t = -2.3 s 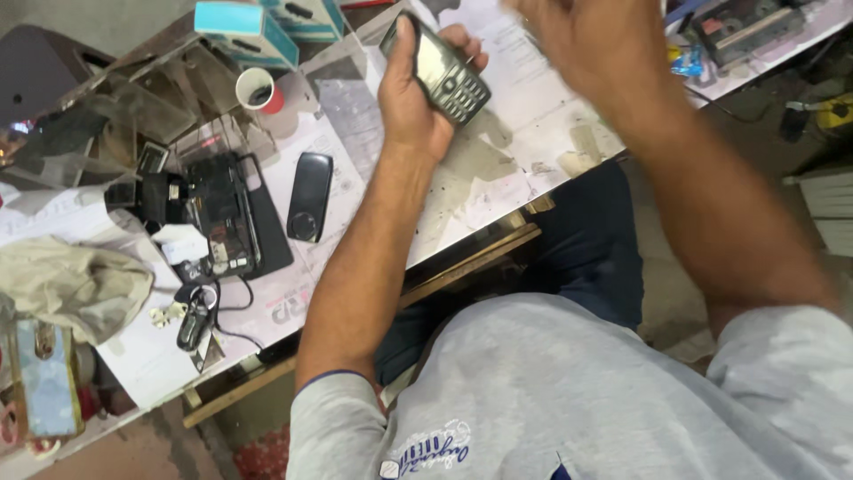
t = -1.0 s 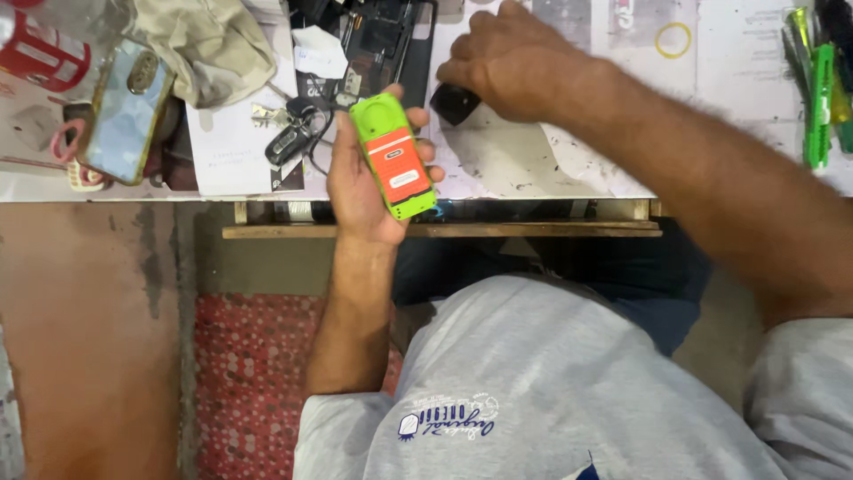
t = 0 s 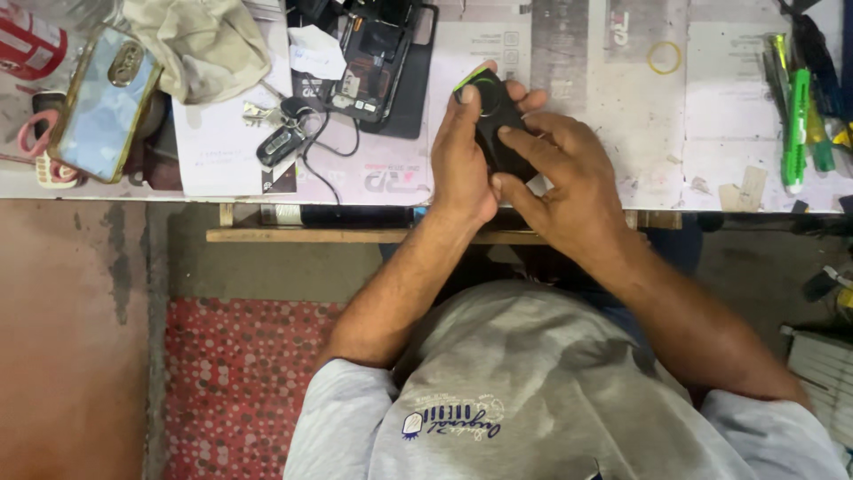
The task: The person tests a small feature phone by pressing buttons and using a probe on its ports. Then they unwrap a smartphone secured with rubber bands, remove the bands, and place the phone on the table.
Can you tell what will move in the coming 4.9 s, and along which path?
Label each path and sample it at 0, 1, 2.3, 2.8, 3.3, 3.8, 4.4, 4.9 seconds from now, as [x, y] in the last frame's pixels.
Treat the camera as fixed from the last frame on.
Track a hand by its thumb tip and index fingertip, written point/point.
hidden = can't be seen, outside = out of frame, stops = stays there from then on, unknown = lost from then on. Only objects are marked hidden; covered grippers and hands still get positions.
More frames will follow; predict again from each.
green feature phone: [490, 120] [452, 108] [537, 224] [548, 233] hidden hidden hidden hidden
black phone back cover: [501, 127] [457, 117] [535, 234] hidden hidden hidden hidden hidden
left hand: [470, 95]/[496, 68] [452, 111]/[455, 83] [537, 237]/[527, 210] outside outside [384, 258]/[333, 217] [518, 190]/[495, 142] [616, 226]/[642, 157]
right hand: [498, 182]/[508, 132] [524, 138]/[525, 125] [538, 256]/[549, 229] [582, 237]/[583, 237] [572, 262]/[606, 218] [575, 253]/[621, 196] [571, 224]/[587, 210] [592, 291]/[596, 277]

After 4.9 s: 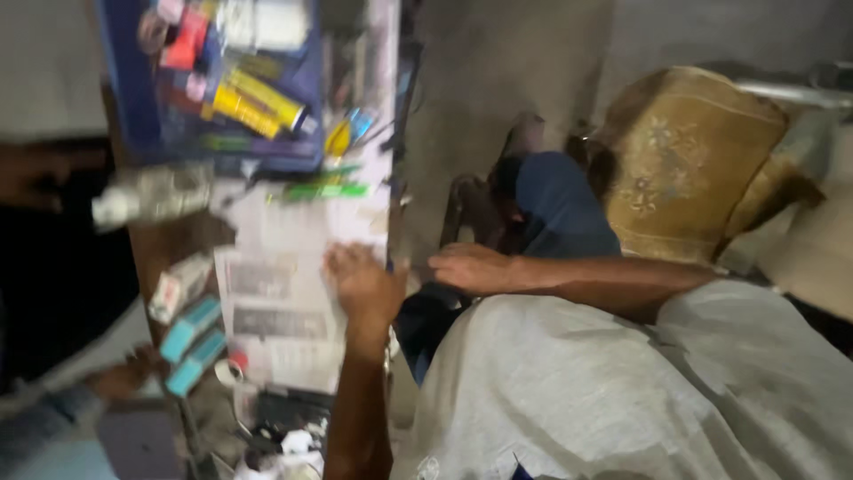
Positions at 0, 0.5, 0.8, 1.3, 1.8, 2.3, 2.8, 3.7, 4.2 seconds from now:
white and yellow LCD pouch: hidden hidden hidden hidden hidden hidden hidden [432, 131] [334, 238]
left hand: [405, 263]/[358, 242] [422, 244]/[359, 213] [516, 83]/[461, 78] outside outside outside outside [576, 114]/[560, 127] [560, 178]/[568, 194]
right hand: [447, 284]/[439, 278] [662, 102]/[659, 91] outside unknown

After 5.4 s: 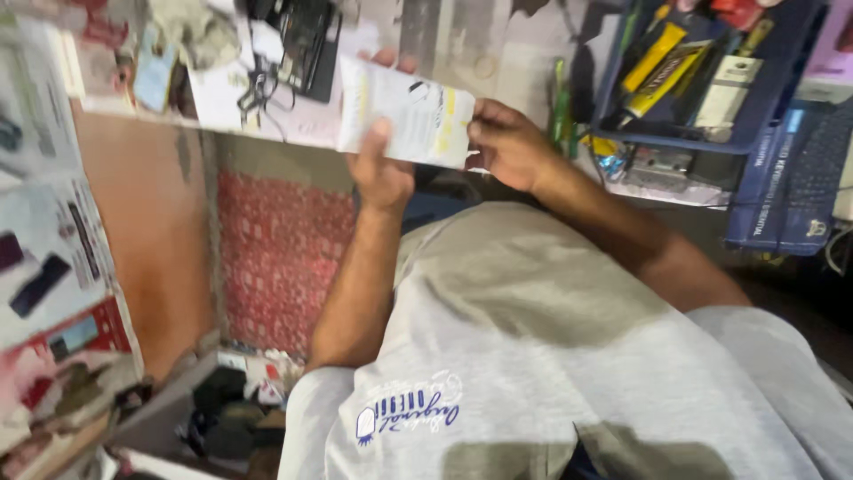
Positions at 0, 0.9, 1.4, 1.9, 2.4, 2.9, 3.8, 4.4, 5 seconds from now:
white and yellow LCD pouch: [407, 116] [422, 116] [404, 93] [440, 120] stops
smartphone wrapped in rubber bands: [475, 136] [465, 150] [490, 139] [504, 118] [380, 97] [393, 90] [374, 90] [380, 91] [370, 96]
pink rubber band: hidden hidden [459, 117] [472, 89] [351, 46] [371, 47] [356, 51] [370, 52] [361, 61]
beige chair with tan cushion: [459, 398] [459, 398] [459, 398] [459, 398] hidden hidden hidden hidden [511, 342]
left hand: [384, 122]/[366, 65] [377, 88]/[378, 95] [367, 69]/[372, 79] [411, 84]/[432, 51] [325, 33]/[365, 52] [322, 35]/[389, 46] [288, 29]/[377, 45] [305, 33]/[390, 46] [313, 41]/[385, 68]
right hand: [477, 125]/[463, 117] [468, 147]/[472, 129] [525, 167]/[526, 153] [541, 155]/[548, 140] [405, 153]/[421, 143] [422, 157]/[441, 145] [410, 155]/[423, 147] [412, 175]/[422, 155] [462, 347]/[471, 339]

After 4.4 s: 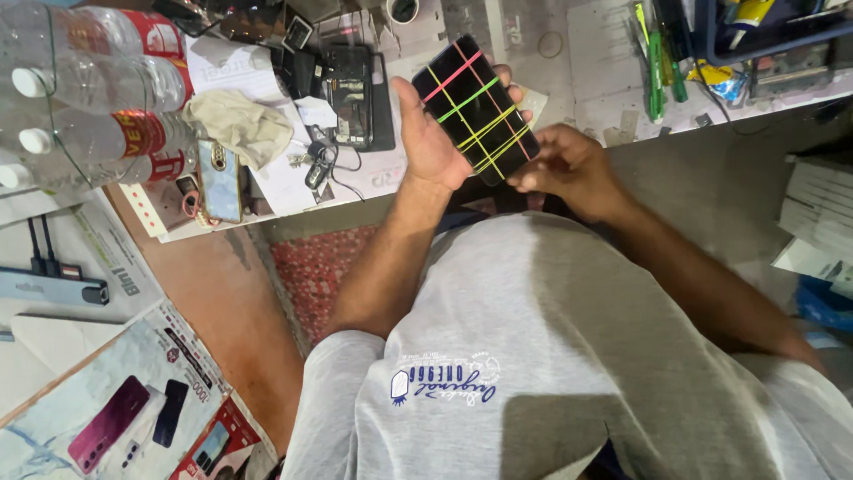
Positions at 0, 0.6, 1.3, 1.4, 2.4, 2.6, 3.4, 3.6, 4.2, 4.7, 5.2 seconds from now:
smartphone wrapped in rubber bands: [475, 111] [462, 119] [475, 111] [475, 112] [471, 91] [474, 74] stops
pink rubber band: [453, 75] [442, 88] [468, 79] [469, 81] [463, 57] [459, 40] [456, 37] [457, 43] stops
left hand: [389, 84]/[483, 60] [387, 89]/[470, 84] [417, 82]/[492, 76] [418, 83]/[493, 77] [416, 61]/[491, 51] [412, 47]/[487, 26] [403, 35]/[488, 25] [404, 37]/[488, 38] [405, 39]/[491, 25] [412, 36]/[493, 20] [415, 42]/[498, 26]
right hand: [527, 181]/[528, 157] [612, 332]/[614, 320] [462, 232]/[441, 218] [466, 232]/[443, 218] [543, 218]/[518, 194] [511, 144]/[534, 101] [473, 127]/[509, 86] [471, 130]/[510, 90] [473, 132]/[514, 90] [485, 122]/[518, 84] [535, 67]/[543, 56]

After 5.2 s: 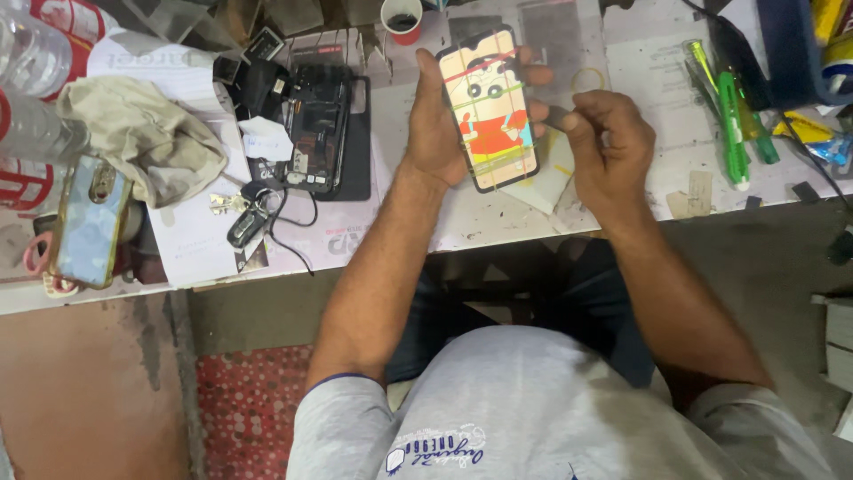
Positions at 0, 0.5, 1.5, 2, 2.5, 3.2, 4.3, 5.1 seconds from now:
smartphone wrapped in rubber bands: [488, 109] [479, 105] [473, 105] [479, 99] [491, 114] [501, 132] stops
pink rubber band: [477, 69] [465, 63] [459, 62] [457, 61] [469, 80] [494, 87] [504, 78] [512, 71]
left hand: [414, 54]/[525, 50] [402, 49]/[518, 43] [434, 51]/[485, 40] [475, 101]/[511, 29] [494, 120]/[519, 79] [507, 133]/[532, 80] [509, 133]/[541, 104] [513, 134]/[542, 117]
right hand: [567, 116]/[578, 103] [527, 182]/[542, 135] [522, 155]/[529, 135] [549, 126]/[558, 109] [513, 83]/[506, 65] [521, 93]/[525, 83] [536, 64]/[538, 62] [534, 58]/[540, 47]

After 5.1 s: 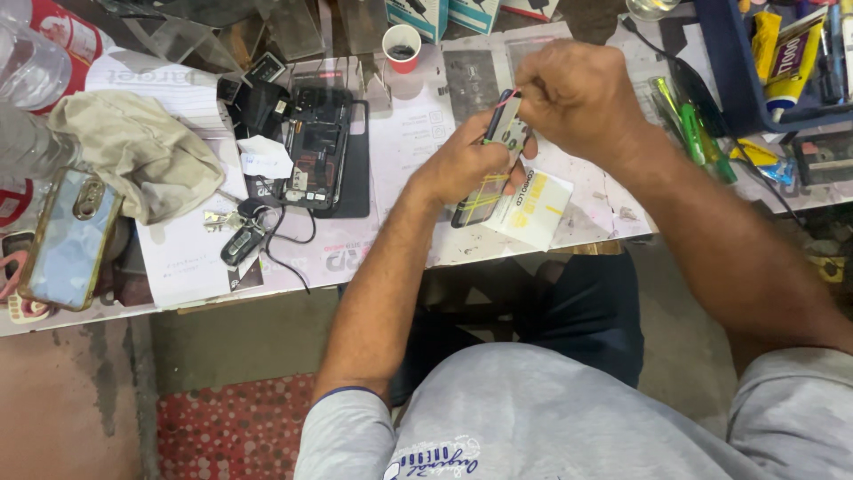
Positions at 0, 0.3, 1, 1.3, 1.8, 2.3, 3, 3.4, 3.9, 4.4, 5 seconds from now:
smartphone wrapped in rubber bands: [490, 159] [488, 161] [487, 166] [488, 169] [479, 151] [474, 135] [460, 129] [460, 121] [495, 148] [483, 142] [453, 110]
pink rubber band: [509, 97] [510, 95] [510, 102] [524, 108] [570, 112] [616, 146] [622, 142] stops
left hand: [505, 156]/[530, 141] [499, 162]/[527, 152] [497, 167]/[523, 158] [498, 170]/[525, 163] [477, 146]/[521, 100] [469, 112]/[506, 73] [425, 88]/[480, 80] [401, 83]/[489, 58] [449, 103]/[535, 102] [447, 88]/[506, 97] [406, 72]/[463, 46]
right hand: [523, 88]/[530, 78] [526, 90]/[527, 80] [524, 97]/[519, 93] [524, 93]/[523, 92] [582, 114]/[577, 105] [614, 130]/[613, 129] [499, 199]/[517, 170] [511, 195]/[526, 174] [547, 146]/[549, 120] [492, 151]/[511, 91] [521, 173]/[529, 154]

